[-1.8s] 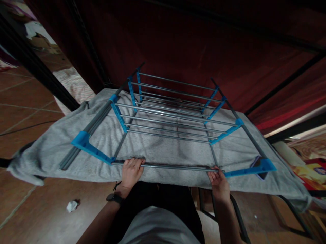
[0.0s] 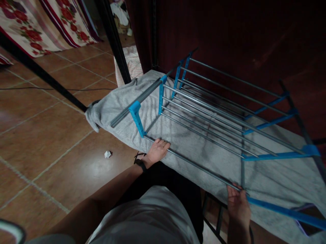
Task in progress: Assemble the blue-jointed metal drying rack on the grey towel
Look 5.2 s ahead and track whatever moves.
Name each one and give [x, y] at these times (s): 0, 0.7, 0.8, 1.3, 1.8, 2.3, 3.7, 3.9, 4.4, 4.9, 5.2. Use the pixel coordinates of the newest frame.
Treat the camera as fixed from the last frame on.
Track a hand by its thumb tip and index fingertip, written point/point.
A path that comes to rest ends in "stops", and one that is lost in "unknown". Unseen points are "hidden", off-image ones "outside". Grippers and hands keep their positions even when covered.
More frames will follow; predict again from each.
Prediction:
right hand: [244, 191]/[239, 189] [243, 190]/[239, 188] [242, 190]/[239, 188] [245, 191]/[240, 192] [243, 191]/[240, 191] [241, 192]/[236, 191] [239, 191]/[236, 190] [240, 191]/[236, 190] [240, 192]/[236, 189] [241, 192]/[235, 189] [237, 191]/[234, 189]

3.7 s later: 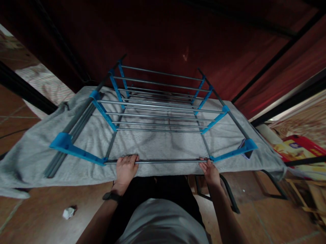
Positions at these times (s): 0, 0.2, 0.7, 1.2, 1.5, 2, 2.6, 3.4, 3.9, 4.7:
left hand: [137, 159]/[137, 160] [137, 159]/[137, 160] [138, 159]/[137, 159] [138, 160]/[138, 161] [138, 160]/[138, 162] [137, 161]/[139, 161] [133, 161]/[135, 162] [132, 160]/[133, 160] [129, 159]/[129, 160] [130, 158]/[126, 158]

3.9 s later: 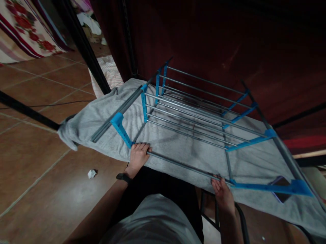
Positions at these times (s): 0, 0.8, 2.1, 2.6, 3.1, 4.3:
left hand: [151, 149]/[150, 149] [151, 148]/[148, 147] [151, 150]/[149, 149] [151, 150]/[150, 150] [150, 151]/[150, 150] [143, 153]/[146, 150]
right hand: [222, 180]/[219, 179] [226, 181]/[225, 183] unknown

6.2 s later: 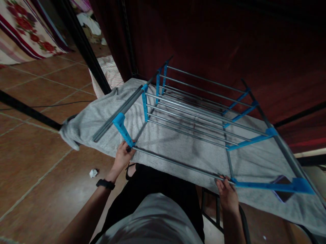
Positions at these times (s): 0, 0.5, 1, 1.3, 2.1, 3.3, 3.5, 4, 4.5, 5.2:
right hand: [225, 180]/[226, 179] [226, 180]/[224, 178] [225, 179]/[222, 177] [226, 179]/[222, 178] [226, 180]/[223, 180] [219, 177]/[215, 174] stops

